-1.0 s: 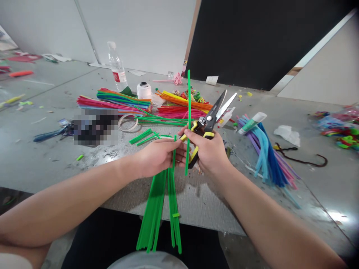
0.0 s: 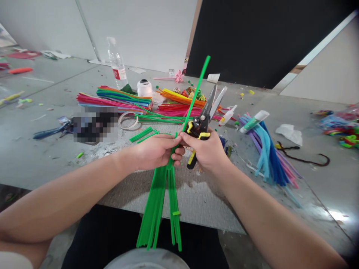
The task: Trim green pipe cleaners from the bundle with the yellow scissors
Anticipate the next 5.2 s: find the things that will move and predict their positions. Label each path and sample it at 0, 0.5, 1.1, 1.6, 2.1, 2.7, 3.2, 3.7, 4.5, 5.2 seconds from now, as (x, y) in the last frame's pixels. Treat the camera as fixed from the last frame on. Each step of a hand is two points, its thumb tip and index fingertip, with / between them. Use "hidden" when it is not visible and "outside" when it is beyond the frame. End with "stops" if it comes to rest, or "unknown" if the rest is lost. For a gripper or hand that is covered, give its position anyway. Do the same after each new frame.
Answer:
yellow and black scissors: (203, 123) (208, 120) (205, 122) (205, 122) (205, 119) (191, 131) (189, 133) (187, 135) (188, 135) (188, 131)
long green pipe cleaner: (191, 109) (193, 112) (191, 109) (196, 103) (167, 79) (187, 81) (202, 90) (203, 96) (194, 98) (177, 120)
short green pipe cleaner pieces: (173, 149) (174, 144) (176, 142) (176, 143) (164, 126) (164, 125) (168, 127) (169, 127) (169, 126) (165, 129)
left hand: (189, 137)/(184, 143) (186, 138)/(192, 149) (186, 140)/(187, 149) (178, 141)/(181, 149) (168, 122)/(167, 128) (168, 123)/(169, 127) (170, 124)/(171, 135) (171, 125)/(172, 135) (171, 127)/(171, 137) (167, 123)/(169, 133)
right hand: (179, 132)/(186, 134) (184, 127)/(192, 132) (179, 128)/(191, 137) (181, 129)/(189, 132) (197, 126)/(199, 122) (191, 140)/(194, 139) (185, 140)/(189, 142) (182, 142)/(191, 145) (184, 141)/(192, 145) (184, 138)/(194, 146)

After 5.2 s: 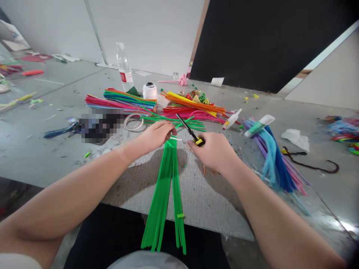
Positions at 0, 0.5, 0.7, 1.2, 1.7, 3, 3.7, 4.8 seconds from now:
yellow and black scissors: (193, 134) (195, 134) (197, 133) (210, 121) (213, 124) (211, 125) (210, 128) (195, 138)
long green pipe cleaner: (183, 123) (183, 123) (183, 113) (194, 123) (196, 132) (196, 125) (186, 113) (190, 116)
short green pipe cleaner pieces: (171, 132) (168, 128) (165, 119) (179, 140) (177, 148) (184, 146) (174, 133) (177, 130)
left hand: (173, 126)/(174, 135) (173, 134)/(169, 132) (172, 128)/(168, 129) (194, 145)/(191, 147) (190, 140)/(196, 151) (194, 147)/(198, 158) (178, 127)/(186, 131) (178, 131)/(175, 139)
right hand: (189, 141)/(199, 149) (191, 142)/(199, 144) (193, 139)/(199, 140) (186, 133)/(196, 133) (189, 130)/(197, 133) (185, 131)/(193, 132) (201, 139)/(211, 138) (190, 147)/(201, 153)

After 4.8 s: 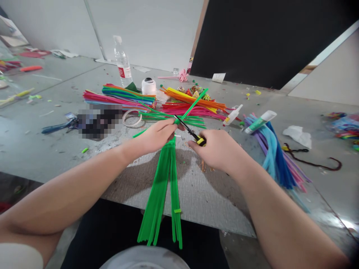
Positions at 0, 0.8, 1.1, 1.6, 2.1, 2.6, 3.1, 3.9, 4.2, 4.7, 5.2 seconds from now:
yellow and black scissors: (193, 134) (193, 136) (192, 132) (205, 126) (209, 122) (215, 112) (208, 116) (208, 119) (208, 119) (209, 124) (204, 135)
long green pipe cleaner: (188, 111) (188, 114) hidden hidden hidden (187, 111) (193, 136) hidden hidden hidden hidden
short green pipe cleaner pieces: (175, 125) (175, 126) (175, 127) (169, 128) (173, 119) (177, 108) (182, 143) (180, 148) (180, 149) (175, 136) (174, 139)
left hand: (176, 127)/(173, 134) (175, 128)/(182, 136) (176, 130)/(181, 136) (172, 132)/(174, 133) (186, 130)/(185, 127) (188, 112)/(186, 116) (195, 148)/(190, 149) (192, 146)/(194, 148) (191, 149)/(196, 152) (185, 135)/(193, 137) (185, 136)/(183, 139)
right hand: (188, 142)/(200, 148) (189, 143)/(200, 148) (188, 140)/(199, 148) (200, 134)/(208, 137) (207, 130)/(213, 131) (206, 121)/(209, 125) (191, 129)/(195, 126) (184, 129)/(191, 128) (184, 128)/(190, 127) (209, 134)/(209, 131) (206, 146)/(210, 147)

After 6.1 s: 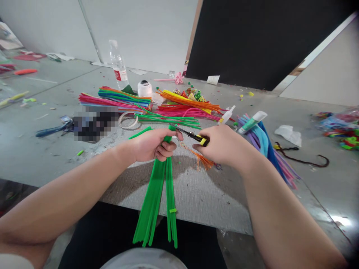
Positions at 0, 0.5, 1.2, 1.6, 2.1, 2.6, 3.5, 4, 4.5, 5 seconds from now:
yellow and black scissors: (195, 137) (194, 136) (200, 126) (198, 131) (192, 136) (190, 137) (190, 137) (194, 131) (204, 117) (170, 179)
short green pipe cleaner pieces: (169, 136) (167, 136) (165, 132) (149, 122) (140, 125) (126, 129) stops
long green pipe cleaner: hidden hidden hidden hidden hidden hidden hidden (157, 92) (191, 111) (181, 110)
short green pipe cleaner length: hidden hidden hidden hidden hidden hidden hidden (140, 103) (168, 145) (160, 138)
left hand: (177, 136)/(178, 140) (176, 136)/(177, 140) (175, 134)/(176, 138) (161, 124)/(163, 125) (150, 118)/(157, 122) (146, 119)/(141, 127) (148, 121)/(149, 119) (149, 107)/(147, 111) (180, 147)/(180, 145) (170, 135)/(172, 132)
right hand: (195, 146)/(204, 148) (196, 146)/(203, 149) (198, 134)/(207, 138) (195, 138)/(203, 140) (192, 143)/(198, 142) (190, 144)/(198, 142) (191, 145)/(197, 142) (191, 138)/(198, 140) (183, 127)/(188, 128) (180, 193)/(180, 188)

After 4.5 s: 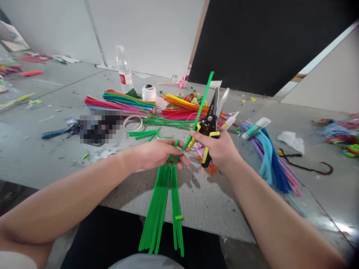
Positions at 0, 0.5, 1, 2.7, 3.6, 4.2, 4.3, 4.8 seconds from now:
yellow and black scissors: (210, 124) (176, 185) (170, 212) (246, 141) (196, 125) stops
long green pipe cleaner: (197, 118) (187, 116) (180, 116) (185, 108) (184, 132) (190, 124) (187, 128) (189, 123)
short green pipe cleaner length: (173, 151) (165, 143) (163, 139) (168, 139) (160, 143) (173, 152) (171, 153) (176, 145)
left hand: (185, 153)/(185, 150) (175, 141)/(178, 138) (173, 135)/(174, 134) (173, 136)/(182, 130) (170, 130)/(174, 138) (179, 145)/(185, 149) (178, 144)/(182, 148) (178, 146)/(182, 147)
right hand: (189, 133)/(194, 134) (186, 200)/(187, 196) (188, 224)/(176, 216) (222, 146)/(227, 145) (182, 131)/(187, 127) stops

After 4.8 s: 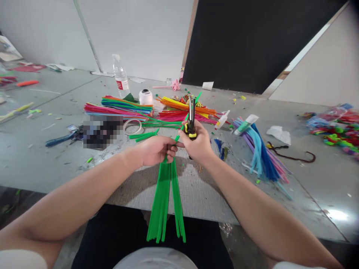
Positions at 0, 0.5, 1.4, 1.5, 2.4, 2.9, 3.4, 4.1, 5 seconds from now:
yellow and black scissors: (191, 126) (202, 116) (187, 139) (187, 139) (187, 140) (186, 138) (190, 133) (208, 119) (197, 125)
long green pipe cleaner: (185, 123) (177, 109) (189, 102) (187, 107) (186, 113) (181, 126) (181, 127) (194, 106) (184, 124)
short green pipe cleaner length: (174, 143) (167, 136) hidden hidden hidden (171, 136) (171, 134) (170, 132) (171, 142)
left hand: (176, 144)/(180, 145) (175, 136)/(166, 139) (171, 136)/(167, 144) (172, 137)/(168, 144) (174, 140)/(169, 146) (172, 138)/(167, 143) (174, 136)/(168, 136) (185, 134)/(176, 134) (184, 134)/(184, 145)
right hand: (180, 131)/(183, 126) (191, 126)/(196, 119) (187, 147)/(186, 141) (186, 147)/(186, 143) (186, 148)/(188, 147) (183, 145)/(189, 145) (186, 139)/(191, 137) (190, 119)/(197, 121) (180, 130)/(188, 126)

